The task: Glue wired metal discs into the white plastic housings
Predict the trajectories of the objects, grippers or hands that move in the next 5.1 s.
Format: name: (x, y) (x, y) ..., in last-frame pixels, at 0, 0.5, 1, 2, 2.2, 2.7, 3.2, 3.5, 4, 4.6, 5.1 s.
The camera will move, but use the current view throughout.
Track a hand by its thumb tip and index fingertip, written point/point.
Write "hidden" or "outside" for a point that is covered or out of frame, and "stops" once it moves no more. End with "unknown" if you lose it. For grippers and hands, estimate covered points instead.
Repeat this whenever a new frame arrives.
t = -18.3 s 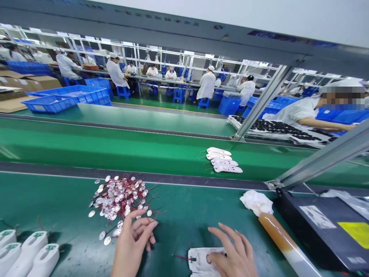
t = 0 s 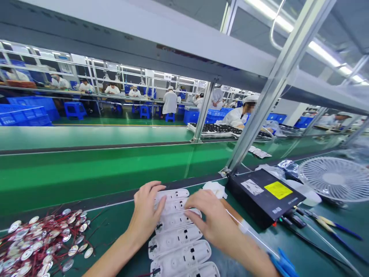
large glue syringe with green cap: (238, 221) (262, 246) (258, 182) (233, 183) (216, 178) (200, 176) stops
left hand: (165, 196)/(168, 189) (247, 236)/(255, 235) (242, 192)/(240, 171) (162, 203)/(162, 193) stops

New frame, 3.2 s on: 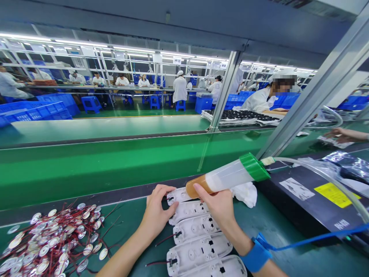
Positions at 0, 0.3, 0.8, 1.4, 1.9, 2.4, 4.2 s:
large glue syringe with green cap: (226, 177) (224, 176) (227, 175) (228, 177) (228, 176) (232, 177) (304, 213)
left hand: (176, 200)/(177, 191) (176, 200)/(177, 191) (175, 199)/(177, 191) (175, 200)/(177, 191) (175, 200)/(177, 190) (175, 201)/(176, 191) (179, 225)/(178, 209)
right hand: (195, 183)/(199, 190) (195, 183)/(202, 194) (198, 182)/(203, 192) (196, 183)/(199, 183) (198, 184)/(201, 187) (204, 179)/(204, 186) (235, 207)/(235, 188)

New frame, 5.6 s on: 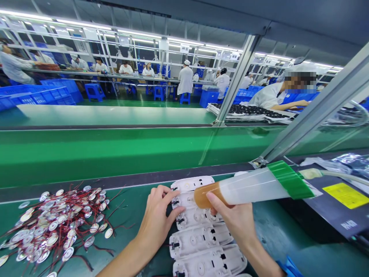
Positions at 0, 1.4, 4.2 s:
large glue syringe with green cap: (251, 187) (257, 188) (304, 216)
left hand: (179, 205)/(180, 192) (179, 204)/(181, 192) (178, 218)/(178, 202)
right hand: (208, 191)/(215, 206) (212, 192)/(219, 202) (246, 203)/(249, 206)

